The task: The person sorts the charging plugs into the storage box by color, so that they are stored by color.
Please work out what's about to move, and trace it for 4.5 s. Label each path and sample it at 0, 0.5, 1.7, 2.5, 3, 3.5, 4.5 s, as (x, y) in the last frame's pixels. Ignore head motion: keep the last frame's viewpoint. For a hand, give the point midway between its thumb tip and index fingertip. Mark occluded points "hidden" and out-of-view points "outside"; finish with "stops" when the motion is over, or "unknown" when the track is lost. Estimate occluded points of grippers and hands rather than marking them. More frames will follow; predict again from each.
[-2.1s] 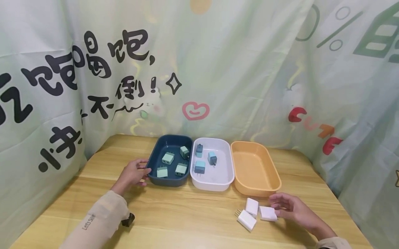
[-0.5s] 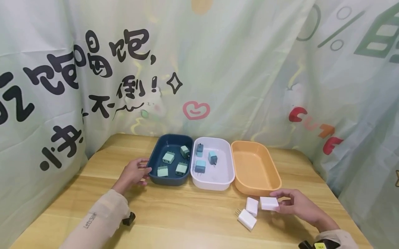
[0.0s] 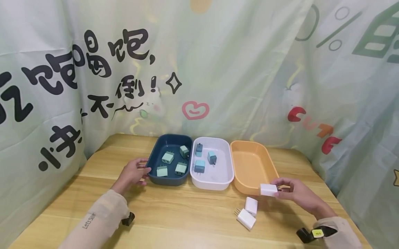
white charging plug: (269, 190) (265, 179) (248, 161) (243, 156) (243, 155) (243, 158) (246, 161)
right hand: (277, 190) (273, 180) (256, 163) (251, 157) (250, 155) (253, 156) (265, 159)

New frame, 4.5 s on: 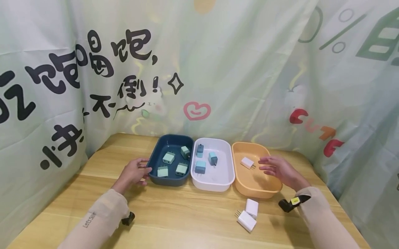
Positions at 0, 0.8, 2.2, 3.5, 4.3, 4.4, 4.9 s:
white charging plug: (252, 207) (252, 207) (249, 207) (251, 198) (250, 179) (250, 177) (247, 169)
right hand: (266, 160) (274, 197) (253, 211) (259, 200) (257, 181) (256, 179) (253, 171)

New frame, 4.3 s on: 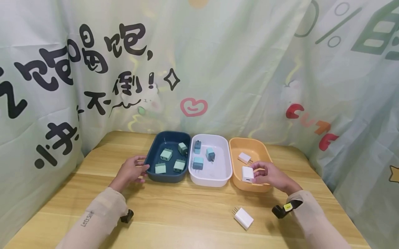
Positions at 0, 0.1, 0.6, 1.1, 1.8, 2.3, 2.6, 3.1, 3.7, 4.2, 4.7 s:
white charging plug: (247, 174) (247, 172) (244, 164) (242, 160) (240, 159) (238, 162) stops
right hand: (255, 176) (254, 174) (250, 166) (249, 162) (247, 160) (247, 159) (250, 157) (255, 158) (256, 188) (252, 214) (249, 220)

